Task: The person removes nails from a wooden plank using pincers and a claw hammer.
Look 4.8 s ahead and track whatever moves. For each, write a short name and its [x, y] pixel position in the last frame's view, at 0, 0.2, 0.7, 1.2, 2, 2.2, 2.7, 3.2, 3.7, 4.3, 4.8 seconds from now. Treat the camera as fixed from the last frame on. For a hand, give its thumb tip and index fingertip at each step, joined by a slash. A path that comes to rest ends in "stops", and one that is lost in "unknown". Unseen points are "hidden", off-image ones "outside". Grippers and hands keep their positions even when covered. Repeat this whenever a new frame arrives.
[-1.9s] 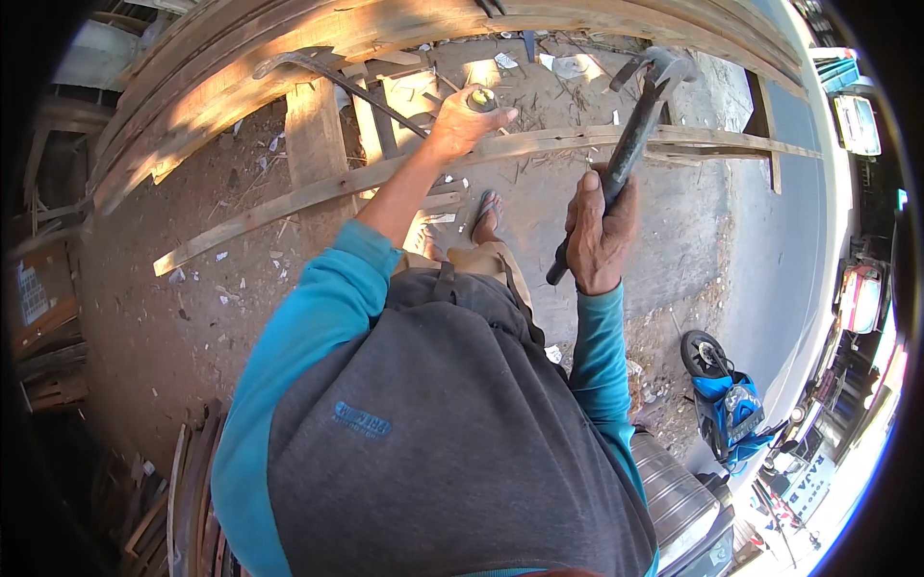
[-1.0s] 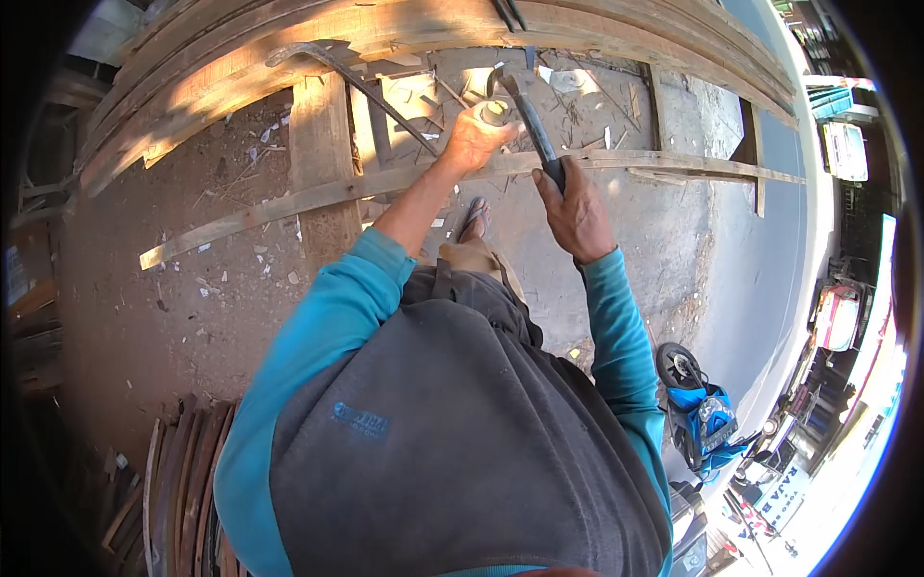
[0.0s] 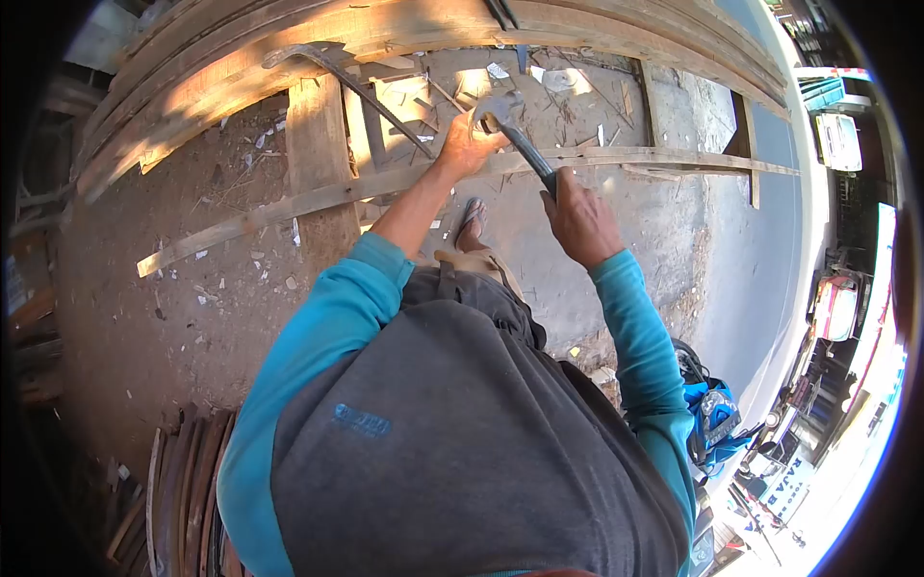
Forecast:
claw hammer: [528, 150] [563, 133] [522, 154] [553, 219] [555, 212] [524, 212] [482, 214] [489, 211] [502, 119] [440, 7] [440, 7]
black metal pincers: [501, 12] [501, 12] [501, 12] [501, 12] [501, 12] [501, 12] [501, 12] [501, 12] [501, 12] outside [548, 50]
long narrow wooden plank: [502, 163] [502, 163] [502, 163] [502, 163] [477, 168] [461, 170] [453, 172] [446, 174] [465, 169] [501, 165] [525, 154]
chisel with yellow-green handle: [484, 124] [485, 120] [484, 124] [554, 159] [347, 185] [346, 187] [346, 187] [347, 186] [348, 186] [362, 156] [377, 128]
left hand: [518, 134]/[508, 119] [517, 133]/[505, 124] [516, 123]/[505, 108] [557, 166]/[539, 155] [382, 203]/[372, 176] [381, 199]/[371, 178] [379, 198]/[370, 180] [382, 198]/[372, 180] [382, 195]/[373, 177] [384, 202]/[374, 175] [395, 140]/[385, 114]
right hand: [547, 194]/[564, 191] [562, 178]/[583, 179] [522, 194]/[540, 195] [544, 244]/[554, 253] [547, 219]/[541, 237] [518, 229]/[521, 247] [482, 242]/[493, 244] [503, 243]/[512, 226] [516, 150]/[527, 136] [483, 11]/outside [547, 67]/[540, 74]

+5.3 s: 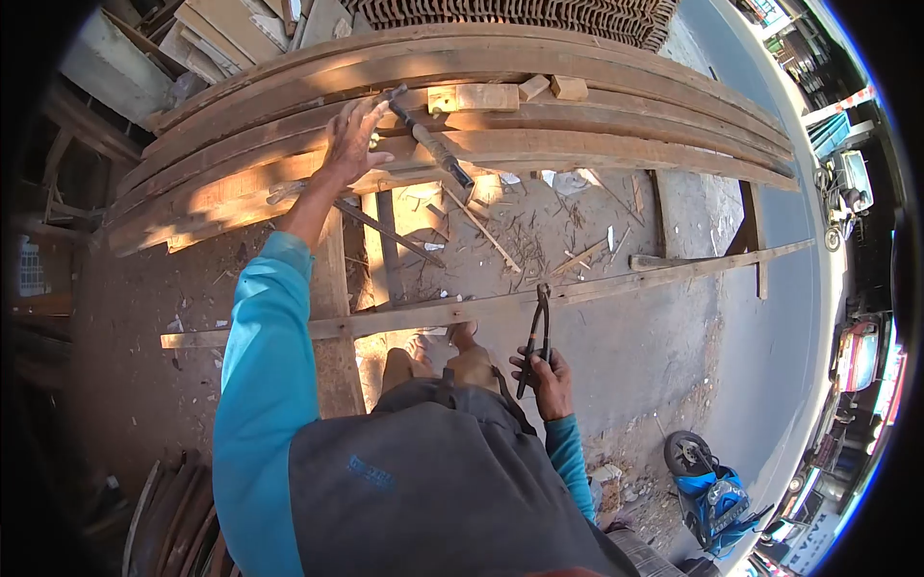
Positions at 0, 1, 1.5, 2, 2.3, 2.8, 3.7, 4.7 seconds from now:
black metal pincers: [537, 335] [457, 374] [454, 378] [442, 384] [442, 389] [432, 387] [432, 374] [393, 353]
long narrow wooden plank: [498, 306] [474, 312] [476, 317] [473, 321] [470, 315] [473, 311] [475, 304] [462, 290]
chisel with yellow-green handle: [370, 138] hidden hidden hidden hidden hidden hidden [390, 141]
left hand: [387, 153]/[385, 102] [395, 342]/[399, 308] [396, 348]/[398, 313] [397, 349]/[401, 316] [398, 350]/[403, 319] [398, 348]/[403, 316] [394, 339]/[402, 305] [393, 358]/[399, 338]
right hand: [536, 355]/[531, 351] [480, 398]/[471, 385] [481, 391]/[471, 381] [442, 400]/[432, 407] [433, 401]/[431, 413] [421, 393]/[414, 402] [420, 379]/[416, 388] [391, 399]/[402, 371]

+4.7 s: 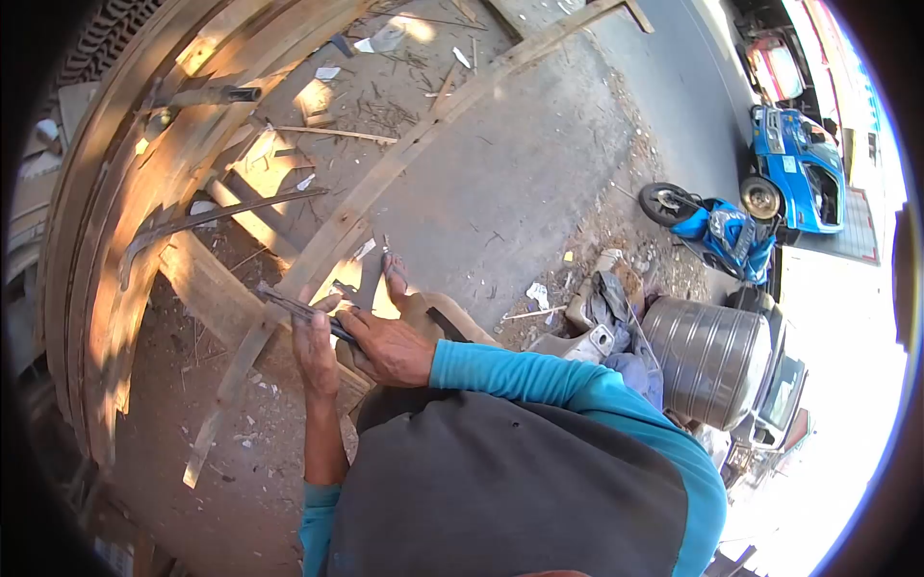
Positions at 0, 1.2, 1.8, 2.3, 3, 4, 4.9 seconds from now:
claw hammer: [202, 97] [192, 121] [388, 189] [409, 203] [244, 193] [125, 218] hidden
black metal pincers: [310, 313] [322, 413] [311, 373] [320, 388] [316, 389] [269, 354] [341, 351]
long narrow wooden plank: [378, 179] [378, 179] [378, 179] [378, 179] [378, 179] [378, 179] [383, 209]
left hand: [320, 315]/[314, 290] [330, 401]/[329, 394] [321, 364]/[322, 356] [332, 376]/[331, 370] [330, 382]/[327, 385] [269, 389]/[251, 371] [242, 429]/[224, 409]
right hand: [356, 353]/[341, 318] [225, 171]/[253, 174] [461, 249]/[477, 234] [444, 231]/[467, 217] [301, 208]/[329, 193] [284, 377]/[287, 360] [370, 372]/[347, 345]

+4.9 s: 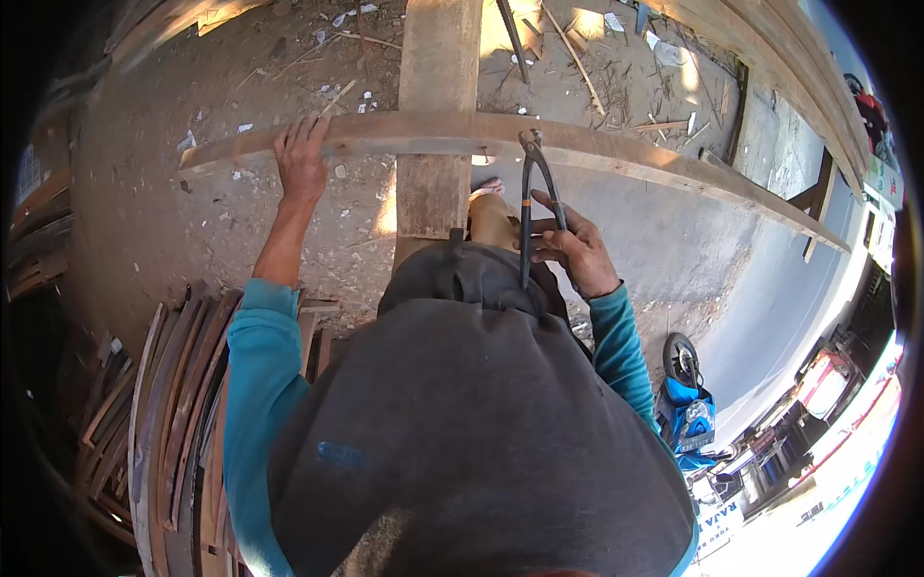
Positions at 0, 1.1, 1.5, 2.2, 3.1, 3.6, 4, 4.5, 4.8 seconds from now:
black metal pincers: [540, 196] [463, 215] [447, 211] [453, 207] [448, 210] [428, 192] [422, 179] [491, 194] [627, 220]
long narrow wooden plank: [563, 143] [535, 138] [538, 137] [541, 140] [542, 138] [506, 133] [537, 129] [534, 137] [593, 147]
right hand: [554, 236]/[538, 197] [451, 228]/[442, 239] [433, 217]/[423, 226] [438, 208]/[427, 223] [444, 210]/[432, 204] [425, 185]/[409, 196] [409, 173]/[400, 175] [483, 224]/[486, 227] [622, 237]/[610, 210]

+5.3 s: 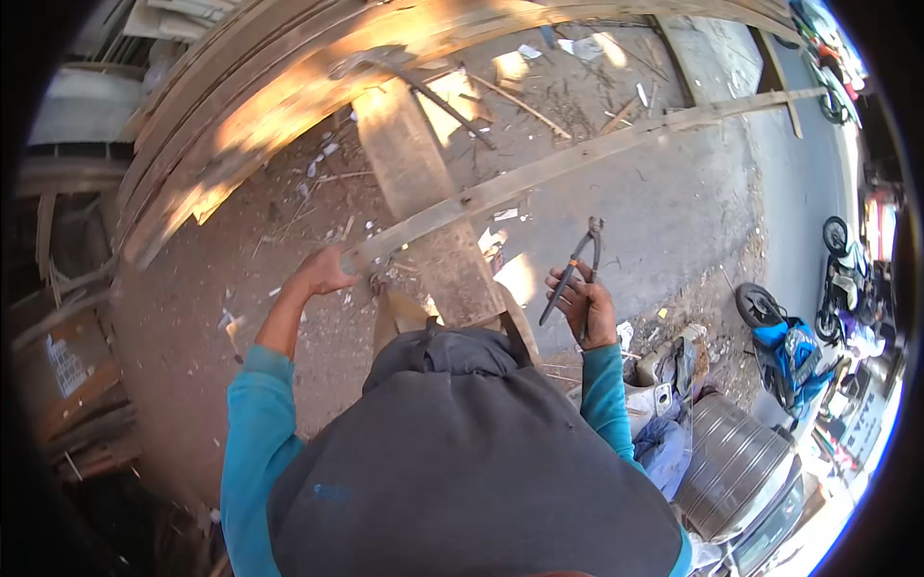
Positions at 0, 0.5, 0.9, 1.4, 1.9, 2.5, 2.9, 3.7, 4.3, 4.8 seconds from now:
black metal pincers: [580, 267] [456, 344] [390, 347] [396, 386] [339, 383] [294, 373] [297, 375] [276, 364] [250, 384] [326, 365]
long narrow wooden plank: [541, 170] [363, 247] [371, 261] [400, 287] [408, 281] [381, 272] [377, 270] [381, 260] [376, 248] [424, 232]
left hand: [355, 282]/[359, 252] [254, 325]/[255, 292] [267, 338]/[264, 308] [277, 335]/[261, 315] [274, 338]/[263, 313] [274, 338]/[263, 313] [271, 337]/[262, 314] [274, 338]/[265, 310] [261, 323]/[267, 298] [268, 326]/[271, 288]
right hand: [582, 284]/[573, 260] [463, 354]/[466, 330] [392, 371]/[399, 340] [397, 405]/[399, 378] [337, 406]/[338, 379] [296, 393]/[299, 372] [297, 387]/[298, 372] [271, 371]/[271, 379] [247, 399]/[252, 392] [319, 378]/[324, 367]

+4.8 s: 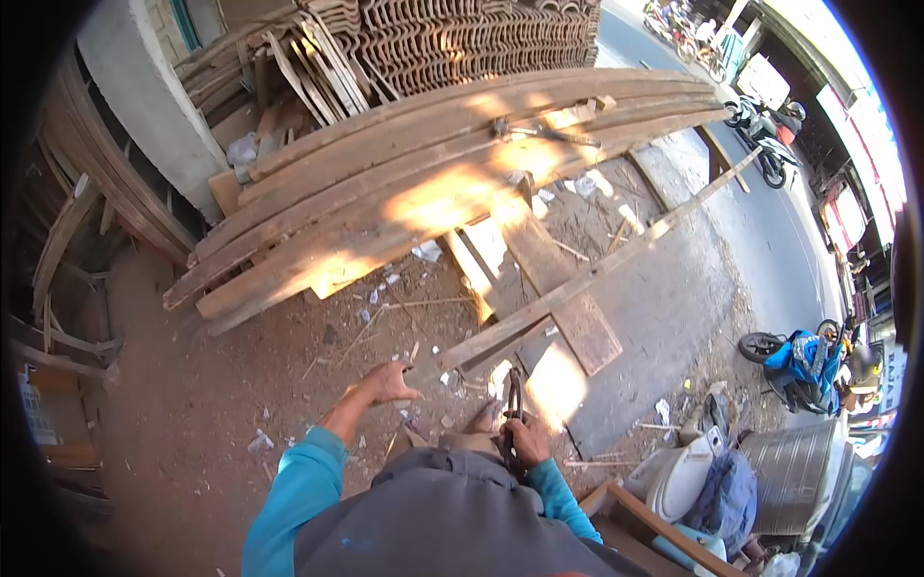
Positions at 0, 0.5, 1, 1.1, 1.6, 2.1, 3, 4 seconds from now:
claw hammer: [549, 134] [549, 134] [549, 134] [549, 134] [549, 134] [536, 133] [580, 208] [473, 394]
black metal pincers: [514, 407] [550, 306] [529, 252] stops
long narrow wooden plank: [614, 261] [643, 248] [619, 250] [615, 248] [623, 235] [601, 236] [542, 297] [546, 292]
right hand: [509, 420]/[505, 415] [554, 328]/[554, 306] [536, 272]/[536, 251] [539, 272]/[535, 250] [537, 267]/[537, 250] [569, 150]/[573, 130] [562, 243]/[561, 242] [496, 401]/[510, 382]

